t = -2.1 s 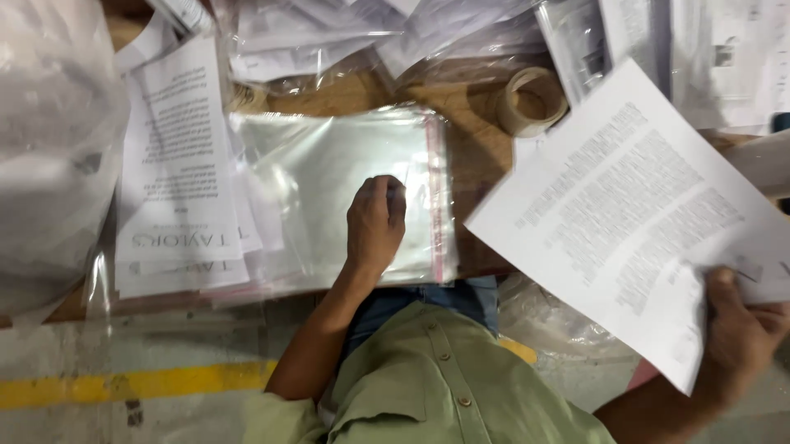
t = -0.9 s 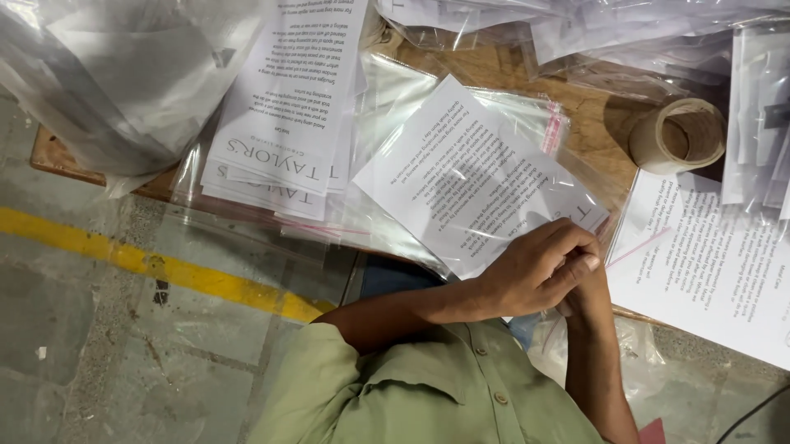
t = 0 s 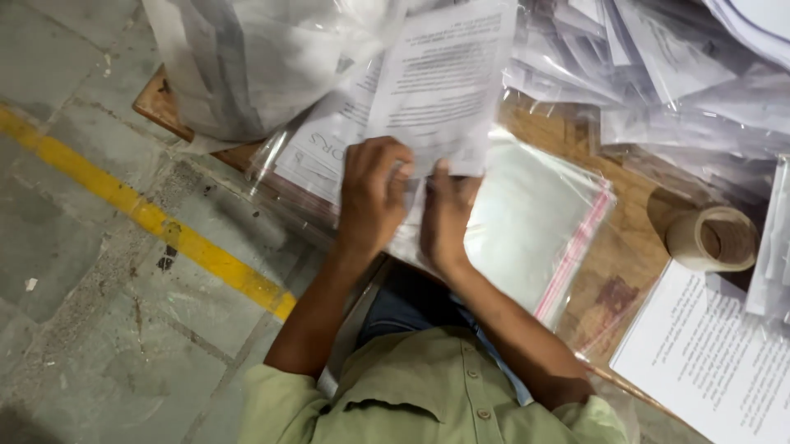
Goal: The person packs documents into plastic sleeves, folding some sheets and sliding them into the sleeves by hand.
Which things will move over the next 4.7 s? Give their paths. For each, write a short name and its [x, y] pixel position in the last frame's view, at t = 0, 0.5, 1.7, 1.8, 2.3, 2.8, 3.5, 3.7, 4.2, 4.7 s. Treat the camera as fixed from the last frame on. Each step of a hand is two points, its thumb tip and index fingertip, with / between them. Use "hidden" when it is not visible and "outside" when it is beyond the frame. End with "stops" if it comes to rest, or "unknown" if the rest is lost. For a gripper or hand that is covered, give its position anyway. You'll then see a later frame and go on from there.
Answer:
printed Taylor's sheet: [438, 92] [417, 122] [444, 124] stops
clear plastic sleeve: [438, 99] [418, 127] [436, 126] stops
printed Taylor's sheet: [710, 358] [710, 358] [710, 358] [710, 358] [710, 358] [734, 382] [748, 364] [748, 364] [746, 365] [742, 372]
clear plastic sleeve: [525, 228] [525, 228] [551, 227] [550, 218] [523, 211] stops
left hand: [414, 174]/[415, 165] [343, 177]/[354, 161] [592, 329]/[609, 298] [589, 334]/[603, 298] [602, 339]/[607, 302] [602, 336]/[607, 299] outside outside outside [781, 425]/[769, 417]
right hand: [449, 167]/[467, 147] [403, 329]/[382, 299] [619, 216]/[653, 188] [644, 247]/[679, 224] outside outside [744, 421]/outside [742, 426]/outside [753, 433]/outside [744, 432]/[778, 436]

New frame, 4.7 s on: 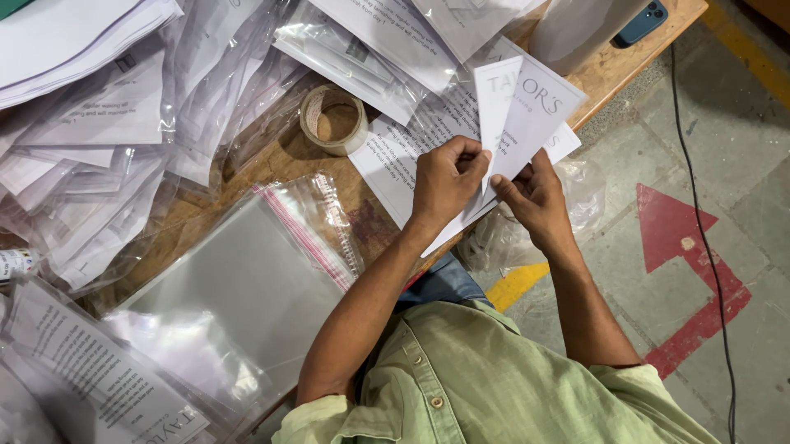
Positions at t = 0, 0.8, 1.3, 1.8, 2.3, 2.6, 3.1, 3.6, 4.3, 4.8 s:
printed Taylor's sheet: [457, 136] [436, 140] [441, 141] [446, 139] [447, 136] [476, 148] [470, 170] [506, 198] [389, 221] [381, 210]
left hand: [489, 155]/[484, 155] [498, 169]/[484, 141] [496, 169]/[489, 149] [504, 161]/[495, 150] [491, 158]/[485, 139] [464, 157]/[460, 146] [508, 228]/[506, 227] [321, 282]/[287, 279] [282, 295]/[278, 299] [312, 276]/[297, 277]
right hand: [493, 180]/[508, 144] [480, 187]/[493, 148] [490, 185]/[496, 151] [494, 178]/[497, 150] [493, 177]/[505, 142] [523, 169]/[587, 124] [579, 143]/[558, 126] [593, 172]/[590, 182] [505, 180]/[501, 178] [529, 187]/[520, 185]

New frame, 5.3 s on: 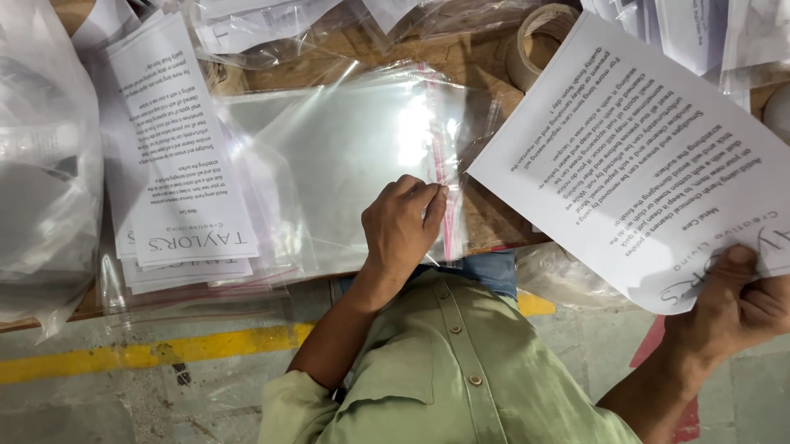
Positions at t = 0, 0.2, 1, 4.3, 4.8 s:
printed Taylor's sheet: [636, 166] [637, 168] [512, 185] hidden [392, 195]
clear plastic sleeve: [346, 173] [345, 171] [356, 188] hidden [405, 179]
left hand: [445, 190]/[436, 190] [443, 191]/[437, 191] [477, 207]/[472, 207] unknown
right hand: [736, 250]/[714, 263] [744, 241]/[716, 261] [589, 219]/[585, 206] unknown

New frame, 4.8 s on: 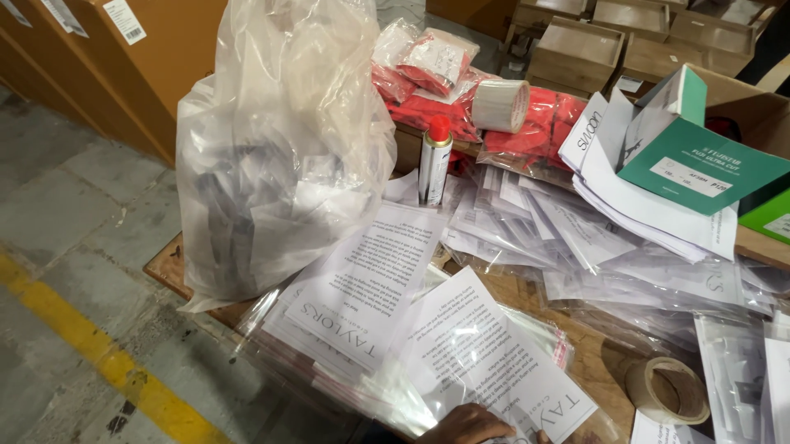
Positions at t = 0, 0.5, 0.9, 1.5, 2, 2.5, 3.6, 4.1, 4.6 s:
printed Taylor's sheet: [488, 358] [480, 332] [492, 349] [497, 353] [497, 354] [495, 355] [507, 262] [412, 240] [450, 254]
clear plastic sleeve: [491, 361] [484, 335] [496, 353] [500, 358] [500, 359] [499, 360] [510, 270] [410, 245] [449, 257]
left hand: outside/[502, 430] outside/[497, 428] outside/[513, 433] outside/[515, 436] outside/[517, 438] outside/[511, 429] [468, 425]/[461, 396] [416, 409]/[406, 399] [485, 441]/[485, 434]

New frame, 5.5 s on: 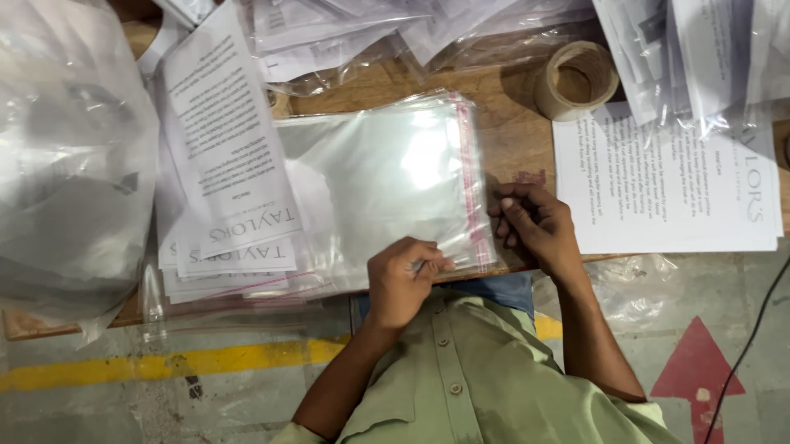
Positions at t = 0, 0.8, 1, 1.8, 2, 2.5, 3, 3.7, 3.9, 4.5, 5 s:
left hand: [441, 257]/[437, 254] [430, 257]/[420, 259] [428, 255]/[418, 257] [430, 254]/[419, 257] [429, 254]/[418, 258] [429, 252]/[417, 257] [429, 250]/[417, 257] [426, 251]/[414, 256] [428, 253]/[415, 258] [432, 255]/[422, 257] [435, 256]/[425, 260]
right hand: [507, 204]/[499, 192] [724, 223]/outside [717, 225]/[772, 226] [740, 222]/[782, 214] [746, 226]/[776, 218] [731, 253]/[785, 222] [725, 245]/[781, 215] [730, 235]/outside [735, 232]/outside [695, 247]/[780, 207] [684, 251]/[760, 206]

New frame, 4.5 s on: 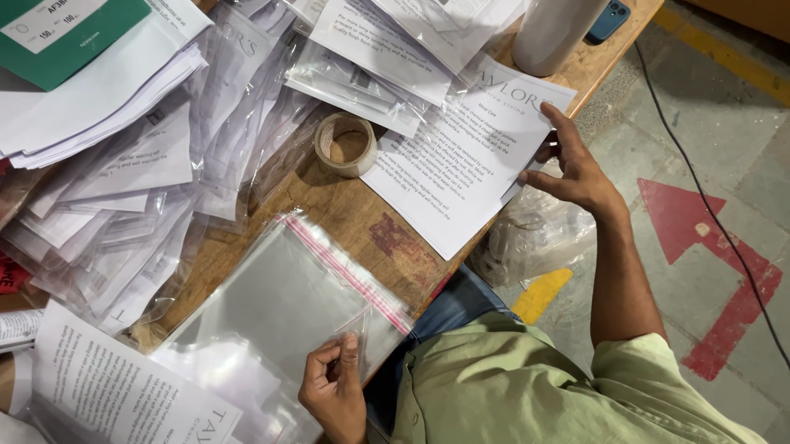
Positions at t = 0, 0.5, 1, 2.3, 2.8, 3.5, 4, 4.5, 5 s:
printed Taylor's sheet: [467, 154] [466, 156] [466, 153] [441, 203] [402, 266] [392, 255] [427, 191] [423, 232] [367, 281]
clear plastic sleeve: [278, 323] [279, 326] [280, 326] [288, 329] [288, 329] [288, 329] [288, 329] [280, 335] [295, 350]
left hand: [349, 343]/[345, 349] [352, 342]/[349, 350] [352, 343]/[349, 351] [355, 338]/[322, 328] [418, 347]/[321, 365] [366, 341]/[355, 318] [342, 310]/[304, 309] [309, 324]/[308, 328] [356, 320]/[351, 317]
right hand: [522, 176]/[546, 107] [518, 185]/[535, 116] [516, 180]/[535, 109] [492, 218]/[495, 221] [459, 286]/[441, 289] [447, 251]/[451, 196] [494, 192]/[503, 160] [475, 213]/[478, 195] [414, 259]/[405, 244]

